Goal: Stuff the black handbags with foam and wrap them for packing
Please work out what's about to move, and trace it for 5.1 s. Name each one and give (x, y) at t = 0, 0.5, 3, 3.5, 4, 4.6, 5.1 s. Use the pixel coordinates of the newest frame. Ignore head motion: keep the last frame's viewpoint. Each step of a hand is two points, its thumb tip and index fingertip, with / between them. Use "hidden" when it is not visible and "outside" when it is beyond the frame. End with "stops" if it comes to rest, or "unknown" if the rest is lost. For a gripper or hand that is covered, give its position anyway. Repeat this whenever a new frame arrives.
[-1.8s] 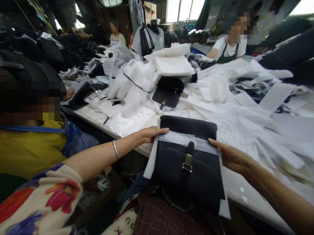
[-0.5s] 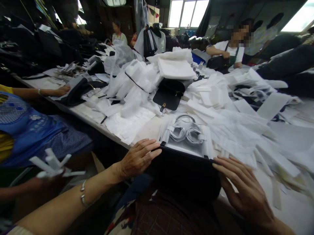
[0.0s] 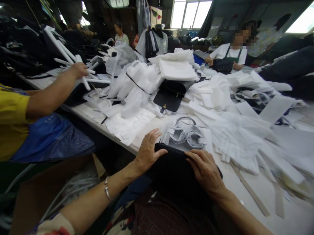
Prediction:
black handbag with gold buckle and foam padding: (183, 166) (179, 167) (191, 149) (192, 147) (189, 137) (189, 133) (187, 140)
narrow white foam tube: hidden hidden hidden (269, 159) (194, 116) (185, 117) (184, 116)
left hand: (164, 148)/(161, 136) (156, 174)/(160, 171) (187, 119)/(181, 124) (184, 119)/(183, 122) stops
right hand: (189, 159)/(185, 153) (187, 154)/(186, 156) (228, 124)/(224, 125) (266, 164)/(270, 173) (202, 112)/(200, 113) (187, 117)/(186, 118) (184, 114)/(185, 113)

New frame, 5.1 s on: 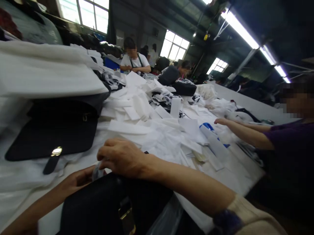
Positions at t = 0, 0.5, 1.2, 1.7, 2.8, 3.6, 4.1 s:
black handbag with gold buckle and foam padding: (119, 216) (123, 222) (129, 230) (128, 227) (131, 220) (119, 213) (119, 216)
narrow white foam tube: (98, 170) (111, 149) (110, 151) (110, 149) (108, 153) stops
beige paper wrapping strip: hidden hidden hidden (193, 183) hidden (116, 168) (120, 163)
right hand: (98, 165)/(99, 161) (153, 141)/(153, 139) (196, 194)/(198, 193) (196, 186)/(195, 190) unknown

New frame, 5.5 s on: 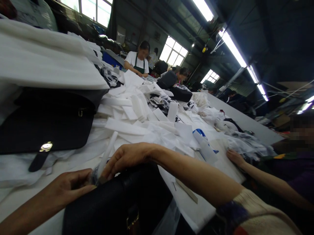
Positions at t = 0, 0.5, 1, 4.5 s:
black handbag with gold buckle and foam padding: hidden hidden (125, 215) (124, 194)
narrow white foam tube: hidden hidden (106, 149) (113, 151)
beige paper wrapping strip: hidden hidden (97, 182) (90, 186)
right hand: (109, 181)/(106, 180) (95, 193)/(104, 182) (93, 185)/(111, 179) (99, 187)/(113, 184)

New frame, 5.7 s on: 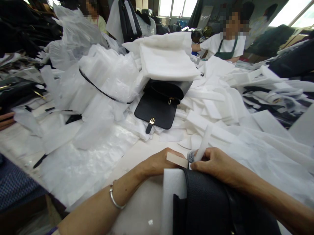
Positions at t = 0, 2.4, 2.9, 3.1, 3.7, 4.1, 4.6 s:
black handbag with gold buckle and foam padding: (216, 206) (195, 182) (200, 195) (198, 189) outside outside (225, 228)
narrow white foam tube: (203, 144) (206, 146) (205, 150) (206, 150) (202, 146) (200, 148) (199, 144)
beige paper wrapping strip: (178, 160) (180, 168) (204, 176) (205, 175) (203, 167) (209, 169) (206, 171)
left hand: (187, 172)/(184, 172) (185, 182)/(184, 175) (194, 180)/(186, 173) (196, 179)/(192, 175) (198, 172)/(190, 175) (198, 172)/(190, 172) (197, 171)/(190, 170)
right hand: (193, 167)/(193, 171) (186, 172)/(194, 175) (180, 181)/(195, 184) (181, 178)/(195, 180) (190, 172)/(195, 156) (197, 148)/(203, 159) (198, 169)/(203, 172)

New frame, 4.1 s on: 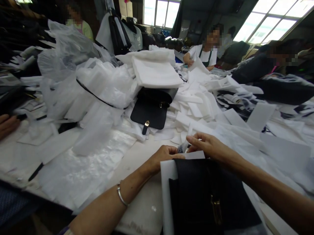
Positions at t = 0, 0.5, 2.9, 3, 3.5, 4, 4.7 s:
black handbag with gold buckle and foam padding: (207, 197) (206, 193) (192, 182) (195, 184) (200, 189) (213, 201) (207, 187)
narrow white foam tube: (187, 140) (186, 138) (181, 136) (183, 135) (185, 135) (191, 138) (188, 140)
beige paper wrapping strip: (194, 155) (193, 157) hidden hidden hidden hidden (184, 157)
left hand: (187, 158)/(181, 161) (186, 158)/(181, 160) (184, 153)/(174, 151) (185, 156)/(174, 152) (192, 153)/(180, 152) (191, 160)/(185, 161) (186, 158)/(183, 161)
right hand: (184, 140)/(190, 148) (187, 156)/(190, 158) outside outside outside (244, 148)/(236, 144) (184, 159)/(188, 164)

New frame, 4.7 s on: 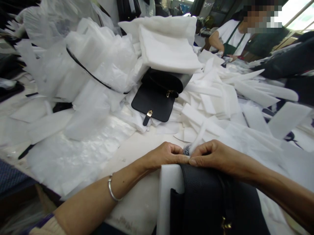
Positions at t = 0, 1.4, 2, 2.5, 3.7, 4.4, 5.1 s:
black handbag with gold buckle and foam padding: (216, 202) (213, 204) (214, 203) (214, 203) (214, 207) outside outside
narrow white foam tube: (197, 139) (195, 138) (193, 137) (192, 144) (194, 144) (216, 152) (242, 161)
beige paper wrapping strip: (189, 159) (187, 158) (188, 157) (186, 155) (182, 154) hidden hidden
left hand: (192, 162)/(187, 163) (190, 159)/(182, 164) (189, 161)/(183, 161) (191, 158)/(179, 159) (185, 159)/(189, 159) (215, 164)/(209, 151) (242, 167)/(240, 158)
right hand: (189, 162)/(193, 167) (192, 161)/(190, 163) (193, 159)/(194, 162) (202, 144)/(198, 142) (202, 156)/(197, 149) (234, 177)/(217, 152) (268, 185)/(231, 156)

